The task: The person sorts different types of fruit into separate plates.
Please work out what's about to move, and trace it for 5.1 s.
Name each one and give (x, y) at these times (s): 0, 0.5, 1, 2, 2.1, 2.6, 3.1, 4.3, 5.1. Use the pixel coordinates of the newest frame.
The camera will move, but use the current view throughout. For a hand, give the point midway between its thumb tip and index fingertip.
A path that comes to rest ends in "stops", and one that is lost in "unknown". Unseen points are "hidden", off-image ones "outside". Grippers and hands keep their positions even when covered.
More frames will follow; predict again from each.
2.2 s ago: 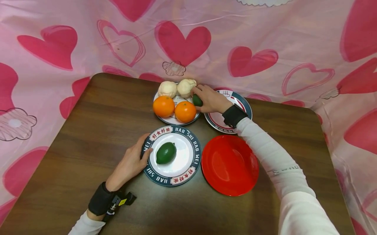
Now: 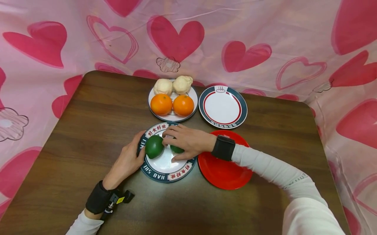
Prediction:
orange: (183, 105) (183, 105) (183, 105) (186, 104) (186, 104) (188, 105) (215, 113) (231, 156) (232, 157)
left hand: (142, 140) (142, 139) (146, 122) (193, 102) (193, 102) (195, 105) (224, 116) (240, 161) (177, 91)
right hand: (165, 153) (191, 140) (246, 147) (244, 153) stops

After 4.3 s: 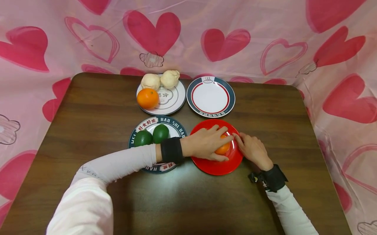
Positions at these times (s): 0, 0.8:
left hand: (227, 148) (161, 85)

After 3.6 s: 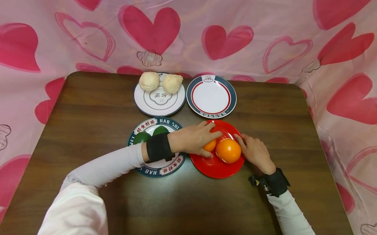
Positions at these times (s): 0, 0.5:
left hand: (215, 147) (204, 137)
right hand: (234, 139) (239, 132)

